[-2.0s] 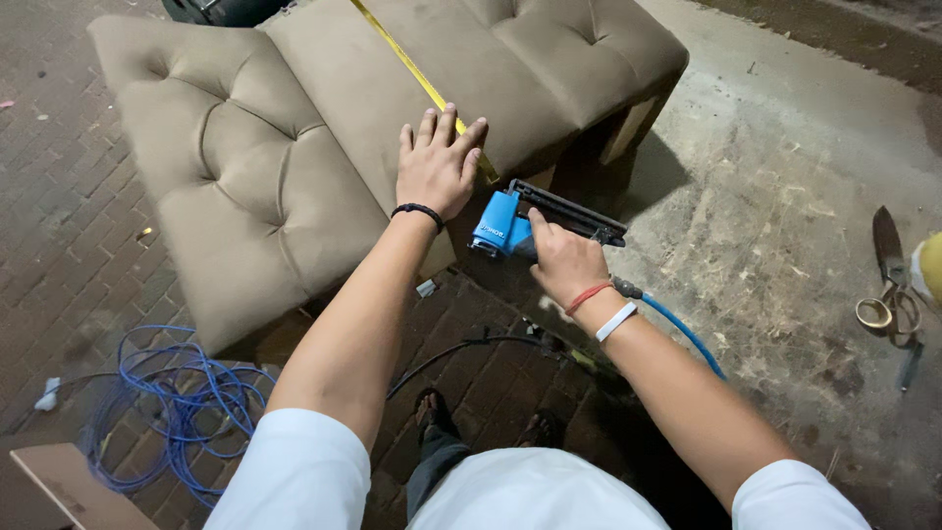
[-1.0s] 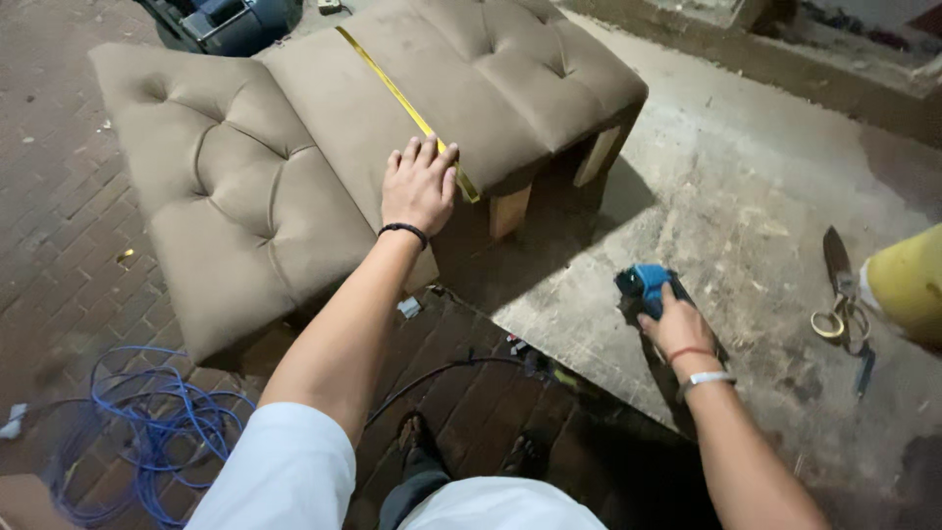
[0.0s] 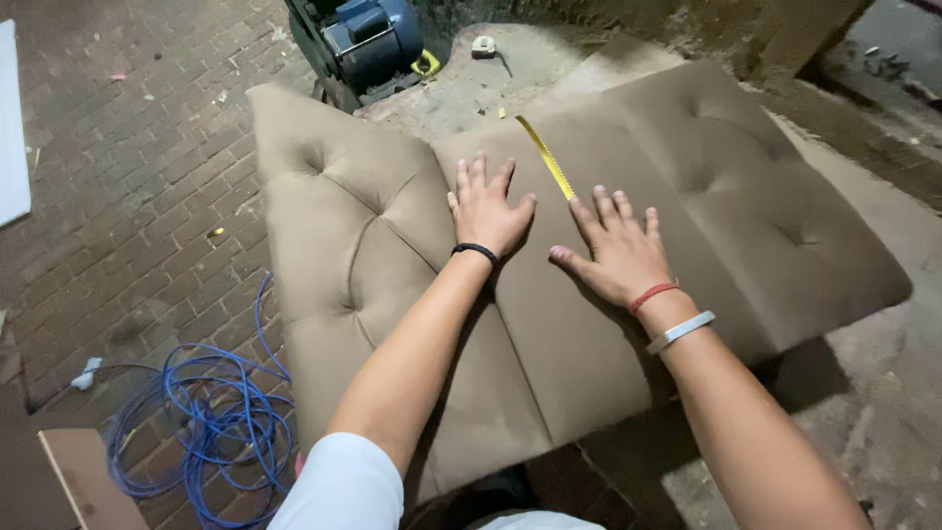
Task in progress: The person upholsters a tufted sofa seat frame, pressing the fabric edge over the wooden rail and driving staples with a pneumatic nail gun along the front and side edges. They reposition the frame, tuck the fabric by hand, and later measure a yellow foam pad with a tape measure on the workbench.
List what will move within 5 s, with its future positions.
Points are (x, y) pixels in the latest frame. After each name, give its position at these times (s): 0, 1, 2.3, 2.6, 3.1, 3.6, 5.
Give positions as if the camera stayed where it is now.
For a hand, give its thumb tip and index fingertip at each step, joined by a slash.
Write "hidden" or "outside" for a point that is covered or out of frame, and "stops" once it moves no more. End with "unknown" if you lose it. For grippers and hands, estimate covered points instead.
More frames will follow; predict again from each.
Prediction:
left hand: (531, 201)/(510, 161) (533, 255)/(507, 212) (541, 251)/(508, 203) (540, 222)/(512, 175) (527, 170)/(499, 133) (489, 149)/(478, 144) (529, 299)/(505, 259)
right hand: (553, 255)/(576, 198) (552, 278)/(562, 223) (628, 191)/(659, 181) (622, 214)/(669, 178) (619, 264)/(663, 221) (580, 334)/(630, 285) (542, 365)/(554, 287)

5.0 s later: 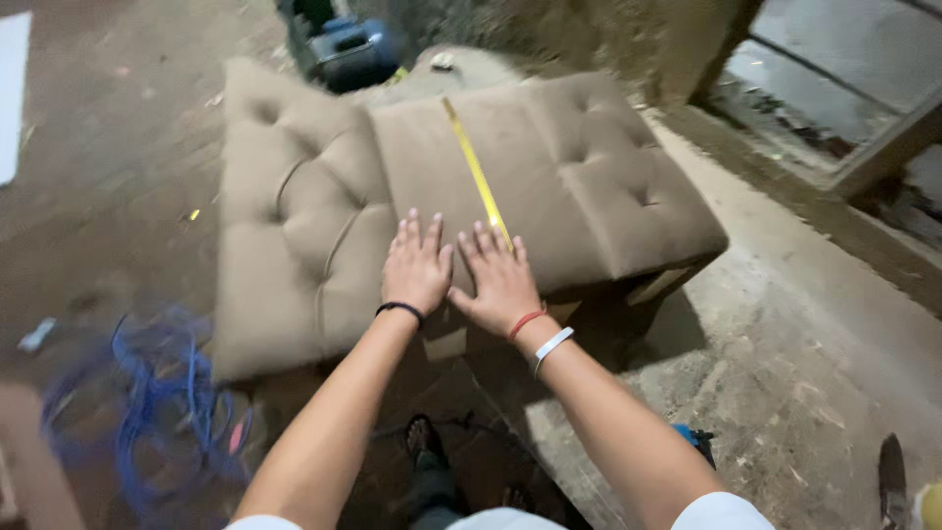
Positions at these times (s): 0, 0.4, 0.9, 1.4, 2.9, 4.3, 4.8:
tufted brown sofa panel with gold strip: (449, 213) (449, 213) (449, 213) (449, 213) (392, 275) (269, 391) outside
left hand: (449, 248)/(433, 216) (446, 264)/(428, 227) (399, 235)/(381, 202) (376, 205)/(346, 172) (152, 352)/(170, 376) outside outside
right hand: (449, 293)/(464, 233) (450, 263)/(464, 217) (463, 206)/(487, 168) (462, 163)/(484, 130) (398, 125)/(431, 134) unknown

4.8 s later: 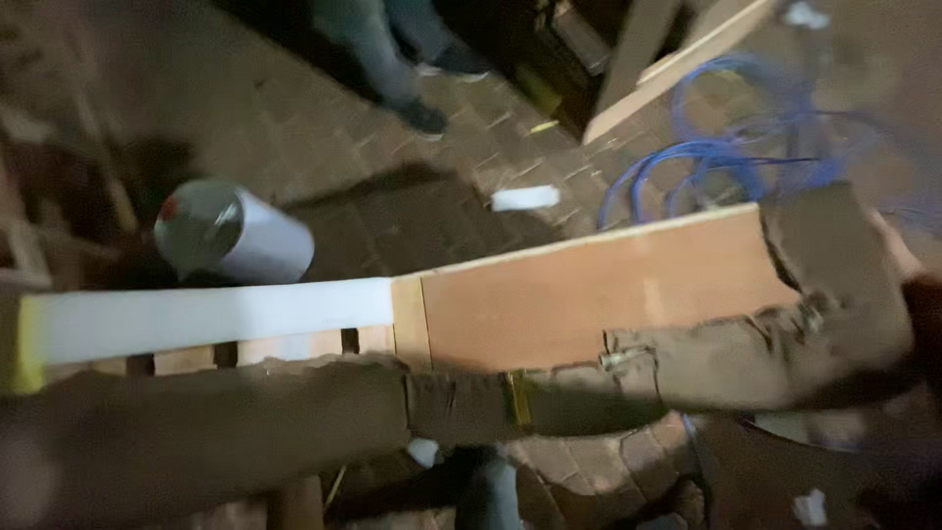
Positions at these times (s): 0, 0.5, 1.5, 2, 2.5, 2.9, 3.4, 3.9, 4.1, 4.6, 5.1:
tufted brown sofa panel with gold strip: (471, 353) (365, 345) (402, 280) (402, 280) (402, 280) (402, 280) (402, 280) (402, 280) (402, 280) hidden hidden
left hand: (270, 389)/(280, 392) (254, 436)/(266, 430) (580, 399)/(598, 401) outside outside outside outside (796, 346)/(806, 362) (760, 240)/(773, 256) outside/(797, 1) outside
right hand: (842, 201)/(841, 197) (498, 235)/(492, 217) outside/(704, 529) outside outside outside outside (920, 519)/outside (871, 404)/(885, 393) (895, 160)/(894, 157) outside

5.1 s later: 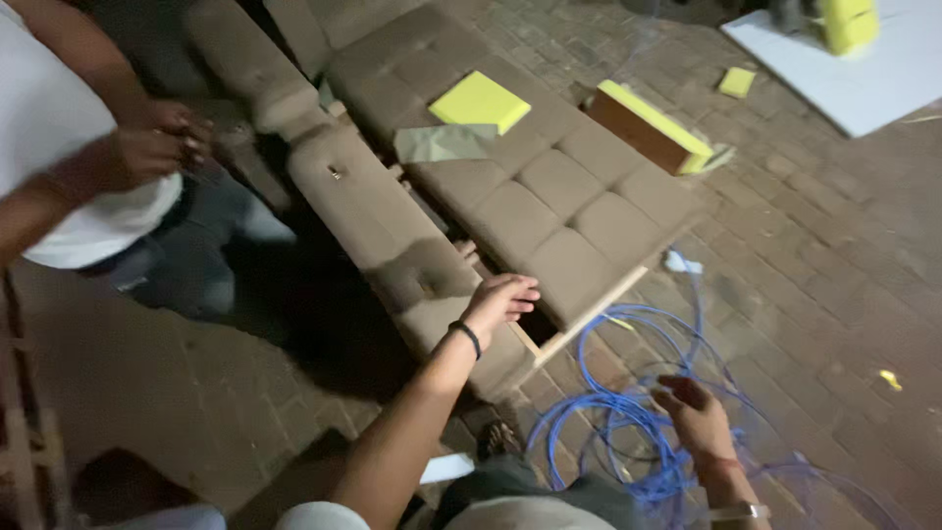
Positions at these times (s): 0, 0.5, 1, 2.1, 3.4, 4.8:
square yellow foam pad: (480, 103) (480, 103) (480, 103) (483, 123) outside outside
grey-green fabric piece: (445, 143) (445, 143) (447, 148) (450, 158) outside hidden
left hand: (521, 284)/(531, 288) (455, 199)/(456, 199) (474, 187)/(475, 188) (472, 195)/(468, 198) outside outside
right hand: (656, 391)/(656, 380) (547, 267)/(555, 265) (486, 156)/(501, 164) (496, 155)/(493, 159) outside outside

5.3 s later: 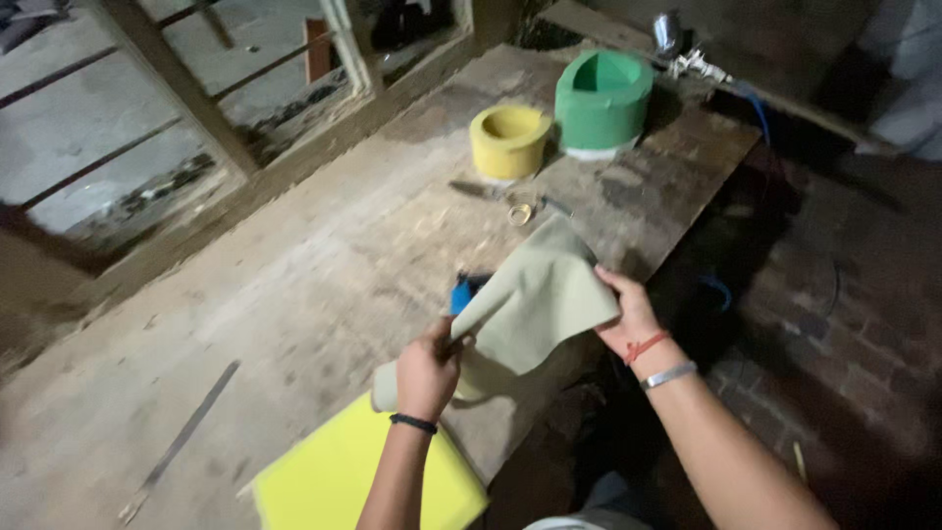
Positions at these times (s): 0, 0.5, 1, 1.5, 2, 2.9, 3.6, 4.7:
grey-green fabric piece: (523, 309) (539, 198) (539, 186) (536, 182) (497, 189) (440, 293) hidden hidden
green foam staple container: (603, 103) (603, 103) (595, 98) (596, 96) (580, 75) hidden hidden hidden
left hand: (465, 338)/(457, 322) (495, 260)/(491, 245) (510, 251)/(505, 245) (517, 239)/(512, 230) (488, 270)/(480, 263) outside outside outside
right hand: (599, 267)/(583, 265) (600, 166)/(604, 142) (604, 145)/(603, 122) (599, 161)/(598, 136) (506, 205)/(494, 189) outside outside outside

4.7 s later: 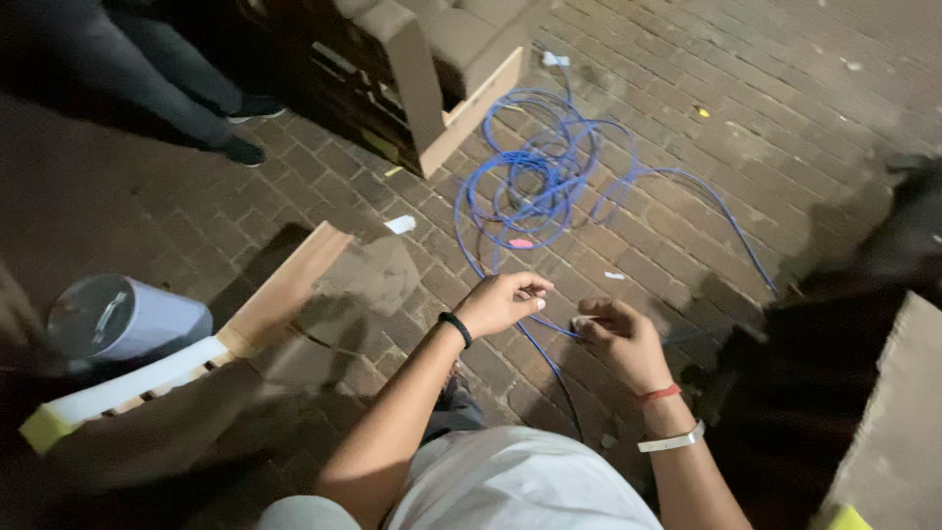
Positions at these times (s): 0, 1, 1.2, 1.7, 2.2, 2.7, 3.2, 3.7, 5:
left hand: (542, 304)/(548, 287) (397, 99)/(404, 88) (376, 62)/(379, 51) (215, 61)/(215, 56) outside outside outside outside outside
right hand: (588, 325)/(582, 308) (418, 104)/(416, 96) (400, 64)/(390, 55) (251, 43)/(236, 43) outside outside outside outside outside

